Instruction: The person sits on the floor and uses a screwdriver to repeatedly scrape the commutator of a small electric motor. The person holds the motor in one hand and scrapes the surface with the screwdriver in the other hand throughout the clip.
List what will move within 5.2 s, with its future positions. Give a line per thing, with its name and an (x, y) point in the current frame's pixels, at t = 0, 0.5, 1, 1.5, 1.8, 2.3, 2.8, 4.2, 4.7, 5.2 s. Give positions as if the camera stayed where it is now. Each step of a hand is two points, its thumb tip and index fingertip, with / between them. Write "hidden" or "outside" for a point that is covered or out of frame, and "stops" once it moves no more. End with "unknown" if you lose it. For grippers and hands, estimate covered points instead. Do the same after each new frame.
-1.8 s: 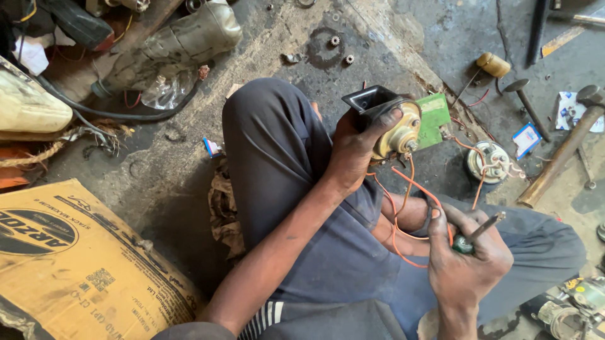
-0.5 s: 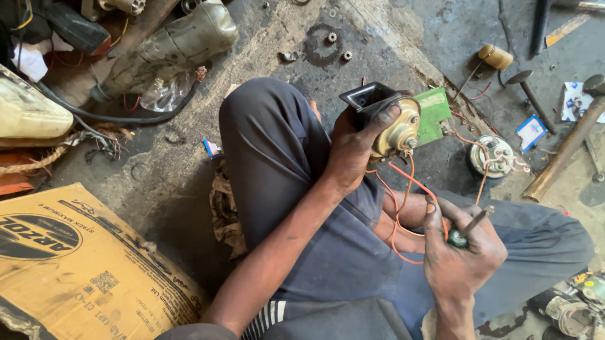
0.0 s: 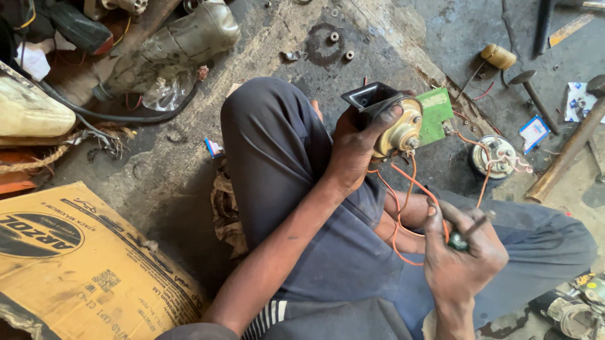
brass and black horn unit with green bracket: (395, 122) (395, 121) (395, 121) (395, 121) (396, 121) (396, 121) (397, 122) (395, 122) (384, 124) (382, 121)
green-handled screwdriver: (465, 235) (465, 235) (465, 235) (464, 234) (470, 239) (465, 235) (465, 237) (445, 257) hidden hidden
orange test wire: (427, 193) (427, 191) (427, 192) (426, 191) (431, 191) (427, 190) (426, 192) (393, 228) (393, 219) (393, 219)
left hand: (398, 109)/(408, 101) (397, 110)/(406, 102) (396, 110)/(405, 102) (396, 110)/(405, 102) (396, 111)/(405, 101) (396, 111)/(406, 103) (397, 110)/(405, 102) (395, 110)/(403, 101) (380, 111)/(389, 101) (372, 106)/(379, 98)
right hand: (434, 209)/(444, 200) (433, 207)/(442, 200) (432, 208)/(442, 203) (432, 207)/(441, 201) (436, 208)/(444, 205) (431, 209)/(439, 203) (430, 209)/(439, 204) (405, 246)/(411, 234) unknown

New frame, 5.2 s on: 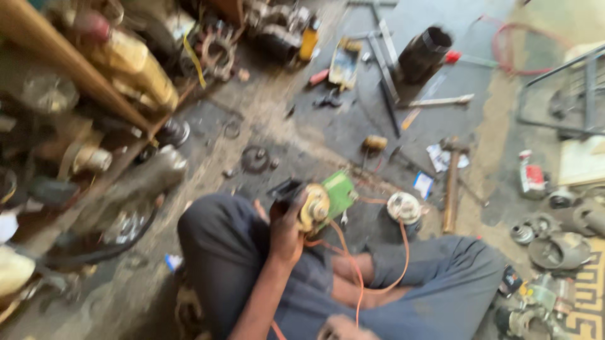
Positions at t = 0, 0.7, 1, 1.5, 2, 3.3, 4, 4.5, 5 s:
brass and black horn unit with green bracket: (313, 204) (322, 199) (323, 201) (324, 203) (325, 205) (327, 206) (321, 191) stops
green-handled screwdriver: hidden (408, 295) (392, 238) (393, 239) (393, 245) (397, 246) (351, 252) (387, 239) (374, 236)
orange test wire: (281, 333) (281, 333) (281, 333) (281, 333) (281, 333) (281, 333) (264, 268) (272, 251) (265, 246)
left hand: (301, 195)/(306, 188) (314, 191)/(317, 182) (317, 193)/(321, 184) (322, 195)/(324, 186) (326, 203)/(324, 200) (330, 203)/(330, 191) (307, 180)/(309, 174) (310, 181)/(311, 175) (312, 181)/(313, 175)
right hand: outside (417, 302)/(402, 279) (400, 252)/(390, 230) (401, 249)/(389, 232) (403, 243)/(381, 254) (404, 257)/(396, 239) (340, 254)/(336, 244) (360, 231)/(360, 221) (351, 229)/(350, 217)

